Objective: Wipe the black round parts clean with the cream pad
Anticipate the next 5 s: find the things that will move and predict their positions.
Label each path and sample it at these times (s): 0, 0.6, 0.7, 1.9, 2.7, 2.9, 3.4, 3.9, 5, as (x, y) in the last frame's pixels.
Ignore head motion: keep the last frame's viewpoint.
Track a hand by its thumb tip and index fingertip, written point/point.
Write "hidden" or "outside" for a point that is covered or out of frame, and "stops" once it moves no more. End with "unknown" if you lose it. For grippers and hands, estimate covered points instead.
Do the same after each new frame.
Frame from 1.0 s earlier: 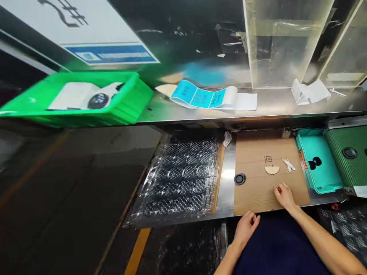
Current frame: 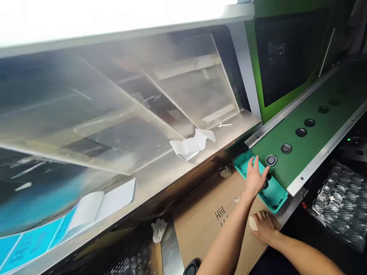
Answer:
black round part: (271, 160) (230, 236) (225, 247) (210, 265) (206, 264) (210, 267) (219, 263) (213, 259) outside
cream half-round pad: (253, 223) (255, 219) (251, 218) (209, 259) (206, 257) (208, 262) (218, 257) outside (240, 227)
right hand: (253, 232)/(252, 218) (254, 224)/(253, 213) (252, 222)/(252, 211) (214, 265)/(211, 256) (210, 264)/(214, 244) (214, 259)/(214, 245) (223, 256)/(223, 249) (214, 267)/(215, 263) (243, 223)/(245, 217)

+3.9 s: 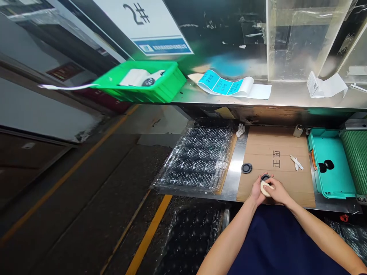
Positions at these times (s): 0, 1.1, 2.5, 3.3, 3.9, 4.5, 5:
black round part: (265, 179) (255, 175) (250, 206) (265, 200) (271, 207) (273, 205) (271, 201)
cream half-round pad: (265, 189) (285, 179) (289, 178) stops
small white cross-shaped tool: (296, 163) (296, 163) hidden (274, 197) (276, 203) (277, 201) (276, 198)
left hand: (262, 174)/(268, 173) (246, 167)/(258, 171) (248, 196)/(254, 197) (262, 192)/(271, 196) (268, 195)/(277, 204) (268, 193)/(276, 203) (267, 192)/(275, 199)
right hand: (266, 183)/(265, 182) (286, 179)/(288, 177) (302, 126)/(299, 126) (269, 194)/(269, 197) (274, 200)/(275, 204) (274, 198)/(275, 201) (273, 195)/(273, 198)

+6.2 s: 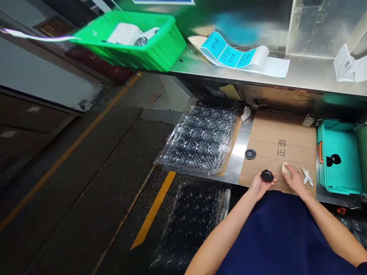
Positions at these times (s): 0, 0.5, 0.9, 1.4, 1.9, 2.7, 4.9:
black round part: (267, 176) (269, 173) (267, 175) (270, 175) (269, 168) (271, 165) (253, 160)
cream half-round pad: (286, 169) (268, 179) (288, 169) (273, 174) (288, 168) (289, 170) (290, 175)
orange-handled cutter: (321, 152) (321, 152) (321, 152) (321, 152) (321, 152) (321, 152) (327, 229)
left hand: (263, 169)/(271, 171) (265, 169)/(272, 170) (263, 169)/(270, 169) (269, 169)/(276, 169) (274, 169)/(266, 159) (279, 170)/(270, 156) (256, 167)/(255, 157)
right hand: (284, 172)/(283, 165) (271, 184)/(266, 178) (288, 172)/(287, 166) (273, 175)/(275, 168) (288, 169)/(290, 165) (289, 172)/(291, 166) (319, 232)/(317, 227)

